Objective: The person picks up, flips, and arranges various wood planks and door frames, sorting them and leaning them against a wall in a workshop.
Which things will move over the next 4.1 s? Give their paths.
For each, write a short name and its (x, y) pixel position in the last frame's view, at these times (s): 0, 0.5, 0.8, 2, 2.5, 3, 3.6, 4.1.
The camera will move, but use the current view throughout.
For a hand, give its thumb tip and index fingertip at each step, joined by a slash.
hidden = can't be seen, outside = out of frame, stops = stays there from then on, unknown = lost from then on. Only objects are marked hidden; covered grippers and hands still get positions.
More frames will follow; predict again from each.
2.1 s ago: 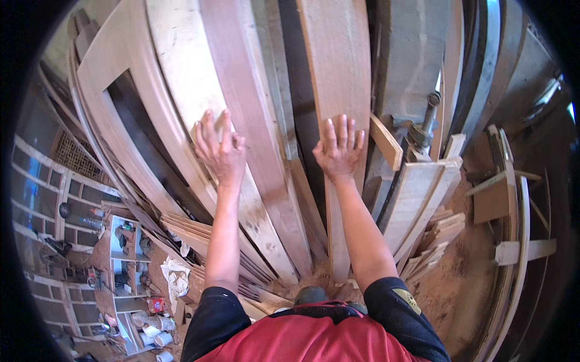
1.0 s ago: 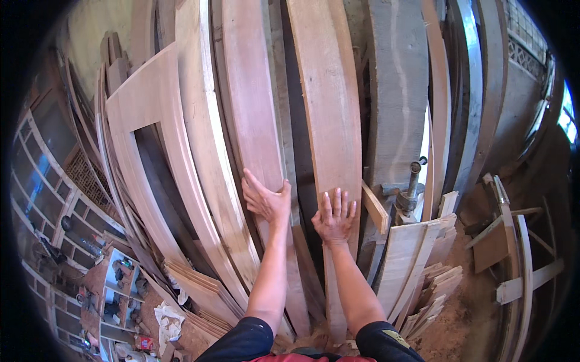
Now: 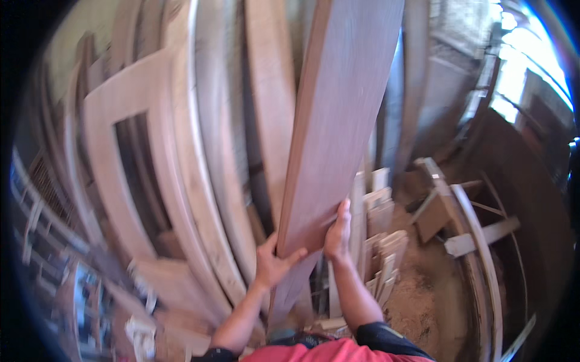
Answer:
long reddish plank with mortise slots: (322, 163) (452, 199) (428, 244) (443, 296) (460, 328) outside (462, 359) (485, 322)
left hand: (306, 250)/(291, 233) (362, 289)/(362, 272) (347, 284)/(355, 292) (432, 330)/(426, 337) (470, 349)/(465, 353) (504, 341)/(501, 349) (479, 326)/(481, 328) (486, 281)/(487, 287)
right hand: (345, 202)/(328, 188) (434, 242)/(411, 227) (446, 267)/(426, 248) (489, 351)/(492, 323) outside outside outside (486, 361)/outside

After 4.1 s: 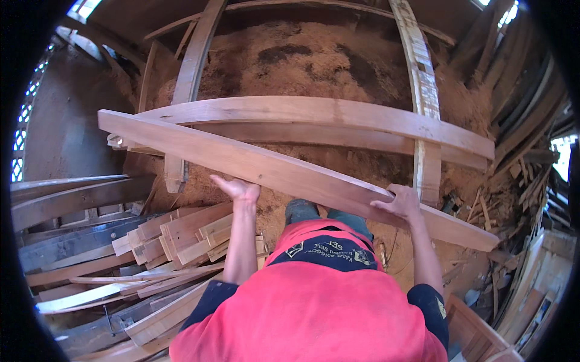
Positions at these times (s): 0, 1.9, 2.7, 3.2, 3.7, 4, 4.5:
long reddish plank with mortise slots: (295, 178) (341, 155) (340, 119) (344, 98) (360, 99) (357, 94) (321, 106)
left hand: (213, 176)/(235, 153) (240, 146)/(255, 137) (232, 107)/(239, 110) (257, 79)/(248, 72) (271, 96)/(281, 83) (268, 92)/(277, 88) (264, 112)/(268, 98)
right hand: (374, 206)/(391, 199) (379, 160)/(382, 148) (363, 101)/(367, 104) (345, 99)/(353, 100) (363, 109)/(362, 101) (363, 103)/(365, 96) (366, 115)/(365, 108)

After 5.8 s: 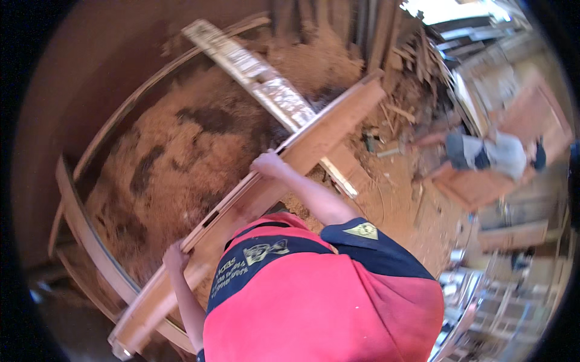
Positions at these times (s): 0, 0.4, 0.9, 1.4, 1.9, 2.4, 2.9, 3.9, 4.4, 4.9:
long reddish plank with mortise slots: (240, 188) (233, 185) (232, 184) (221, 207) (195, 232) (162, 265) (151, 285) (144, 301) stops
plain brown support beam: (101, 258) (101, 258) (101, 258) (101, 258) (101, 258) (101, 258) (121, 277) (114, 282) (113, 272) (111, 280)
left hand: (193, 251)/(186, 239) (187, 253)/(180, 244) (187, 257)/(182, 246) (189, 253)/(183, 241) (216, 280)/(199, 285) (220, 335)/(223, 327) (210, 349)/(210, 336) (200, 356)/(201, 346) (199, 357)/(204, 353) (217, 354)/(220, 347)
right hand: (261, 172)/(257, 171) (255, 178)/(247, 173) (257, 181)/(249, 172) (260, 179)/(249, 171) (264, 181)/(252, 164) (183, 256)/(173, 248) (172, 298)/(166, 291) (130, 280)/(130, 274) (100, 241)/(107, 242) (97, 246)/(108, 247)

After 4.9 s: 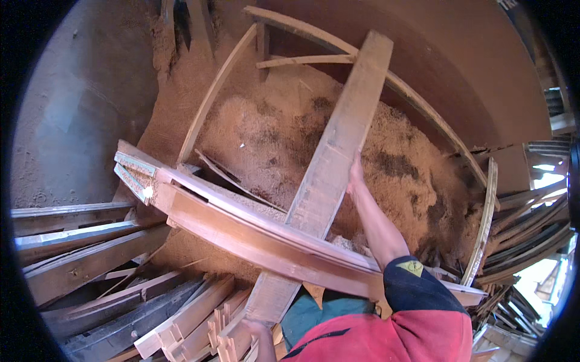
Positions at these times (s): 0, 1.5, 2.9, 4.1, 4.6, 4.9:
long reddish plank with mortise slots: (290, 235) (396, 270) (462, 288) stops
plain brown support beam: (324, 181) (301, 160) (283, 147) stops
beam with peeling white paint: (480, 240) (480, 240) (471, 267) (477, 259) (467, 265) (474, 271)
left hand: (240, 319)/(245, 314) (225, 293)/(217, 295) (467, 248)/(460, 249) (468, 248)/(462, 252) (468, 247)/(459, 247) (456, 288)/(456, 278)
right hand: (358, 149)/(342, 154) (394, 283)/(396, 273) (429, 330)/(421, 326) (420, 338)/(413, 332) (425, 331)/(418, 328) (425, 329)/(420, 327)

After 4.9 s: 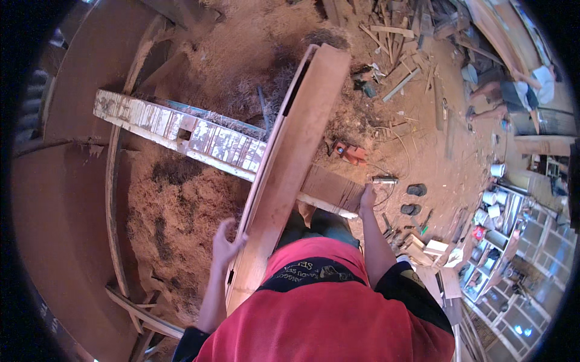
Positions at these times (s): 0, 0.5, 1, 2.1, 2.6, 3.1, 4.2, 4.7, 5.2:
long reddish plank with mortise slots: (256, 190) (233, 242) (232, 301) (222, 325) (214, 335) outside stops
beam with peeling white paint: (228, 148) (211, 148) outside stops
bunch of short narrow boards: hidden hidden (314, 307) (314, 307) (314, 307) (314, 307) (299, 320) (303, 324) (304, 329)
left hand: (247, 234)/(234, 221) (253, 224)/(240, 205) (260, 248)/(236, 247) (334, 297)/(338, 288) (329, 302)/(332, 295) (318, 333)/(319, 321) (310, 351)/(312, 349) stops
right hand: (368, 183)/(361, 187) (369, 173)/(361, 168) (360, 134)/(364, 128) (227, 279)/(214, 277) (213, 287)/(200, 285) (239, 361)/outside (274, 360)/(274, 359) (290, 344)/(289, 344) (296, 338)/(295, 340)

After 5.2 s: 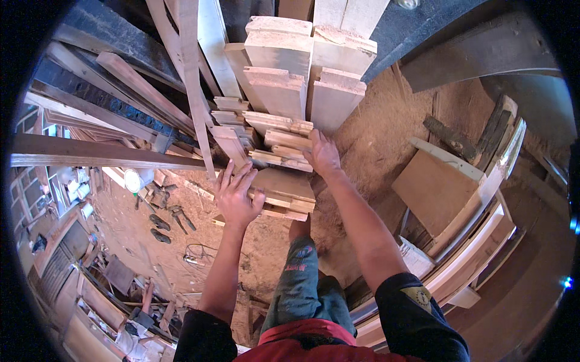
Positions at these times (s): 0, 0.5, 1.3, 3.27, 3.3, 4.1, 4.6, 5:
bunch of short narrow boards: (276, 199) (283, 201) (279, 207) (240, 250) (240, 250) (240, 250) hidden hidden
short wide board with tenons: (288, 141) (289, 154) (290, 155) (287, 359) (287, 358) (242, 361) outside outside
left hand: (259, 187)/(253, 171) (261, 192)/(255, 176) (256, 202)/(252, 186) (271, 352)/(277, 340) (268, 353)/(274, 342) (225, 345)/(241, 349) outside (266, 361)/(276, 359)
right hand: (305, 152)/(311, 135) (308, 176)/(309, 156) (308, 161)/(314, 150) (304, 350)/(308, 343) (301, 347)/(308, 342) (255, 357)/(255, 348) outside (218, 358)/(220, 354)

